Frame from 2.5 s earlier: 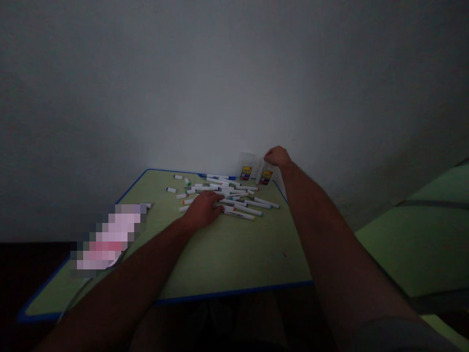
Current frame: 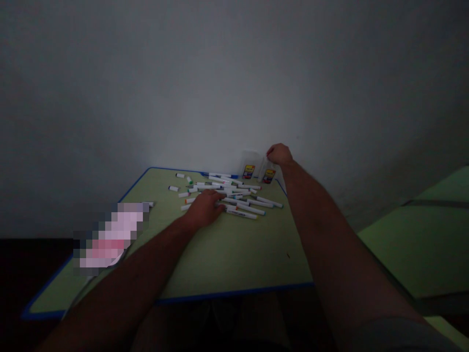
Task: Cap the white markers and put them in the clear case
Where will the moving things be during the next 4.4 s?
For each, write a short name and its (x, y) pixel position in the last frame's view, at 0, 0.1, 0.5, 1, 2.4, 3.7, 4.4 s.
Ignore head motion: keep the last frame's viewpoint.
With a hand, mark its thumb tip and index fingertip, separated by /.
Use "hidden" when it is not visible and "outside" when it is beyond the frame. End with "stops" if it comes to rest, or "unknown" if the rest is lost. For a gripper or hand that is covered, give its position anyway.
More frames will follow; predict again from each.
left hand: (223, 206)/(225, 197) (223, 206)/(225, 198) (223, 206)/(225, 198) (223, 205)/(225, 197) (209, 200)/(211, 192) (193, 189)/(198, 185) (191, 190)/(194, 185)

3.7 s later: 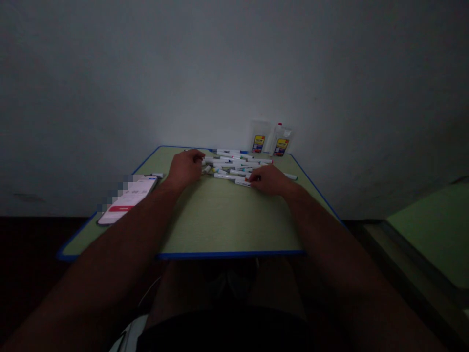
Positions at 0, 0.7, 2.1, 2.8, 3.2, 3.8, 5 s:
white marker with yellow end: (248, 184) (248, 183) (267, 163) (263, 166) (268, 163) (283, 158) (278, 162)
left hand: (199, 160)/(205, 157) (198, 160)/(201, 157) (201, 169)/(199, 166) (196, 172)/(199, 169) (199, 176)/(199, 175) (199, 180)/(200, 178) (199, 169)/(199, 168)
right hand: (253, 184)/(249, 183) (254, 185)/(247, 183) (263, 161)/(263, 162) (260, 166)/(260, 164) (265, 162)/(264, 160) (281, 158)/(279, 159) (274, 161)/(273, 160)

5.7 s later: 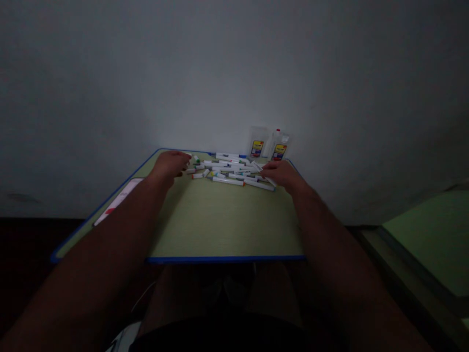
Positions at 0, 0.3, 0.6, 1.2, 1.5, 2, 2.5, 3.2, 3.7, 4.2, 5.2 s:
white marker with yellow end: (265, 173) (261, 175) (260, 175) (260, 175) (258, 175) (254, 181) (252, 183) (251, 182) (252, 181) (253, 177) (254, 177)
left hand: (189, 162)/(192, 159) (182, 156)/(184, 152) (180, 156)/(181, 150) (180, 154)/(180, 150) (192, 159)/(191, 154) (213, 171)/(213, 167) (216, 172)/(215, 168) (214, 172)/(214, 168) (214, 170)/(212, 167) (214, 169)/(212, 167) (214, 166)/(211, 168)
right hand: (261, 173)/(260, 173) (257, 176)/(256, 175) (256, 176)/(255, 175) (255, 176)/(254, 175) (253, 177)/(253, 174) (250, 180)/(250, 178) (247, 181)/(249, 179) (245, 180)/(248, 177) (245, 179)/(248, 176) (247, 174)/(247, 169) (246, 175)/(247, 174)

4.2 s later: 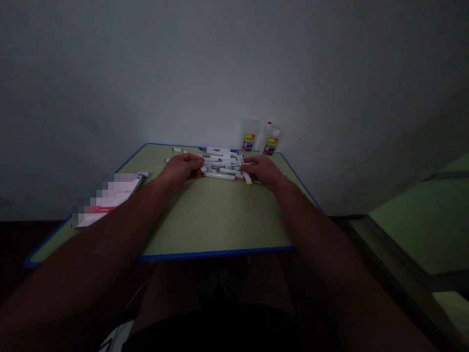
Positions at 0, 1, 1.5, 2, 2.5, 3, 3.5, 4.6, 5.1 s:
white marker with yellow end: (245, 171) (245, 171) (246, 172) (245, 171) (245, 171) (244, 172) (242, 173) (233, 174) (233, 173)
left hand: (204, 164)/(202, 162) (205, 161)/(202, 163) (211, 166)/(203, 164) (211, 170)/(208, 164) (211, 171)/(209, 162) (212, 169)/(207, 162) (206, 164)/(204, 160) (209, 170)/(208, 164) (212, 173)/(210, 166)
right hand: (238, 168)/(239, 163) (238, 169)/(238, 168) (237, 170)/(238, 168) (237, 170)/(238, 169) (236, 170)/(238, 169) (236, 172)/(238, 169) (236, 175)/(239, 171) (234, 178)/(236, 177) (235, 179)/(236, 177)

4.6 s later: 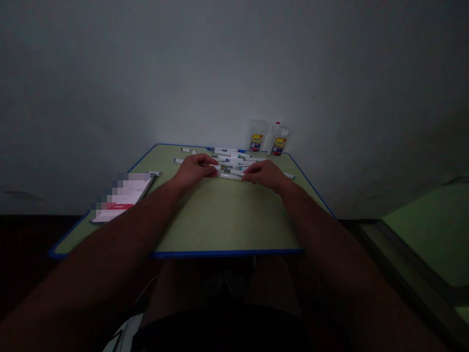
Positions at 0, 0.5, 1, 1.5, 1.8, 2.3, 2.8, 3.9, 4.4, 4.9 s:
white marker with yellow end: (241, 174) (241, 174) (241, 175) (240, 176) (240, 176) (239, 176) (235, 171) (231, 166) stops
white and yellow marker cap: (216, 167) (219, 170) (221, 171) (223, 173) (223, 174) (224, 176) (219, 170) (212, 165) stops
left hand: (217, 170)/(217, 164) (220, 173)/(218, 166) (221, 176)/(219, 168) (223, 178)/(221, 170) (224, 179)/(222, 171) (223, 178)/(228, 173) (218, 170)/(221, 169) (213, 165)/(216, 165) stops
right hand: (242, 179)/(243, 177) (243, 179)/(243, 178) (242, 180)/(242, 178) (242, 181)/(241, 178) (241, 181)/(241, 177) (240, 180)/(240, 176) (243, 175)/(243, 166) (247, 166)/(249, 166) (248, 164)/(250, 168) (249, 163)/(251, 170)

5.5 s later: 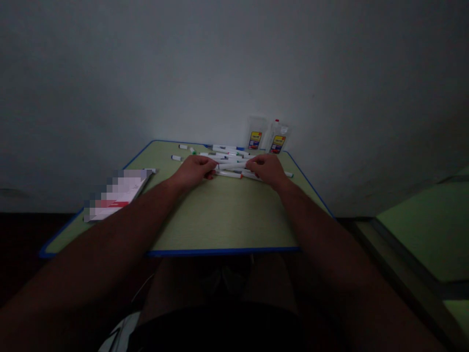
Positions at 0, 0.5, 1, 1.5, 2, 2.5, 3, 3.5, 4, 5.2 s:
left hand: (217, 164)/(217, 170) (217, 163)/(217, 171) (217, 163)/(217, 170) (217, 163)/(217, 170) (215, 162)/(216, 165) (217, 165)/(217, 167) (217, 168)/(217, 160) stops

